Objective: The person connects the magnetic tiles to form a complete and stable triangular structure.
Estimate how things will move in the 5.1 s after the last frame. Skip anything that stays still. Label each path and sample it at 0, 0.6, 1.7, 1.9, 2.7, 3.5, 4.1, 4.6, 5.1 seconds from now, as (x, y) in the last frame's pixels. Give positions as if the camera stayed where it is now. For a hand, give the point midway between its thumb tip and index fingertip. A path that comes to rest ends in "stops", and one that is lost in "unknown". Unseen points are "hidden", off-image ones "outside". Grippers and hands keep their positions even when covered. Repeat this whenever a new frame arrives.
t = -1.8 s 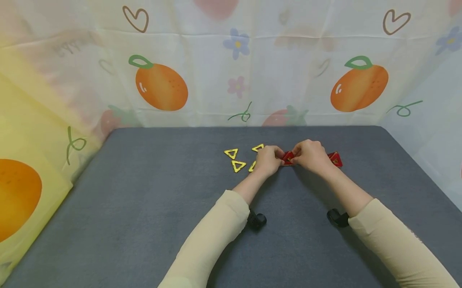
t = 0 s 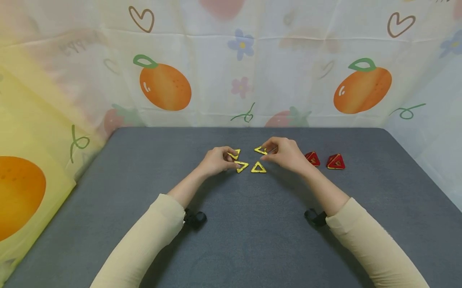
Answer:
yellow and red triangular tile: (242, 166) (241, 166) (241, 166) (240, 166) (250, 195) (273, 226) stops
left hand: (235, 161) (237, 164) (236, 166) (235, 167) (246, 189) (268, 220) (267, 219) (265, 223) (265, 224)
right hand: (257, 153) (252, 163) (252, 166) stops

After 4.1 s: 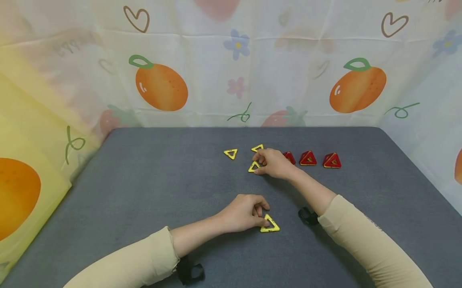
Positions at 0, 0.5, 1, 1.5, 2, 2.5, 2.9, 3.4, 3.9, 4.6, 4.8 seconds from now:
yellow and red triangular tile: (254, 167) (254, 167) (256, 167) (263, 170) (276, 195) (279, 214) (278, 217) stops
right hand: (250, 166) (250, 166) (251, 166) (258, 169) (270, 194) (273, 213) (273, 217) (269, 222) stops

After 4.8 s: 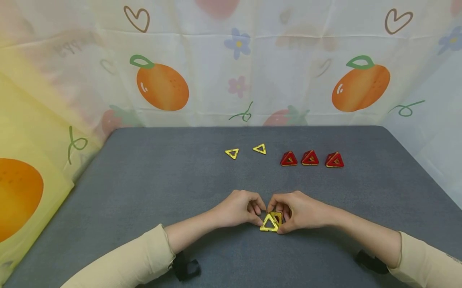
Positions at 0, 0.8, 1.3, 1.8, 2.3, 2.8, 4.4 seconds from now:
yellow and red triangular tile: (260, 149) (260, 149) (260, 149) (261, 149) (260, 151) (259, 151) (258, 189)
left hand: (259, 217) (257, 152) (257, 144) (259, 145) (259, 149) (257, 148) (254, 187)

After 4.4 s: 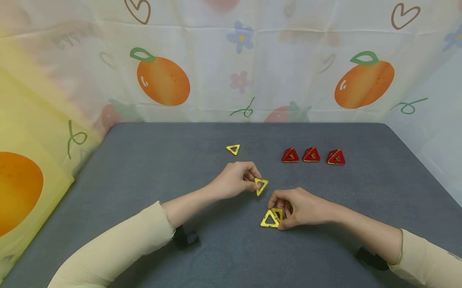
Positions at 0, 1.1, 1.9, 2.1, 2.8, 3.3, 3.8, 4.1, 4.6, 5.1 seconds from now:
yellow and red triangular tile: (261, 186) (262, 212) (265, 214) stops
left hand: (255, 184) (257, 212) (260, 214) (261, 215) (264, 217) (264, 218) (264, 218) (264, 218) (257, 198) (239, 164)

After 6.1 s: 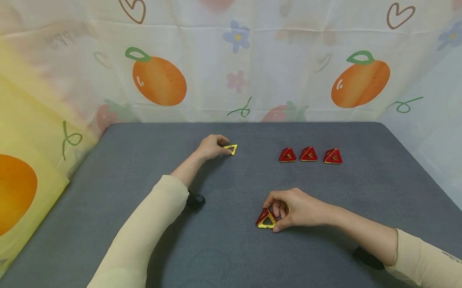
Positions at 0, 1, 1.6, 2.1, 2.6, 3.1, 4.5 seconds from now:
yellow and red triangular tile: (231, 149) (231, 149) (230, 147) (235, 154) (249, 161) (262, 182) (270, 220)
left hand: (226, 146) (229, 149) (227, 148) (234, 152) (245, 161) (257, 180) (264, 219)

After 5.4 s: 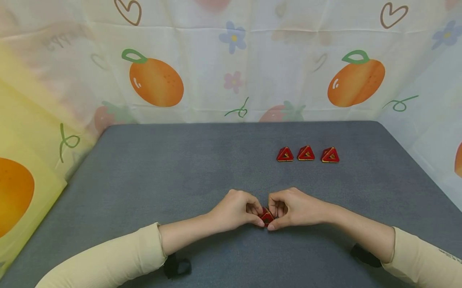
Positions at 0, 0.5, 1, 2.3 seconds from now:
yellow and red triangular tile: (266, 217) (266, 217) (265, 218) (262, 154)
left hand: (258, 220) (258, 222) (257, 222) (255, 157)
right hand: (267, 221) (267, 221) (268, 222) (261, 158)

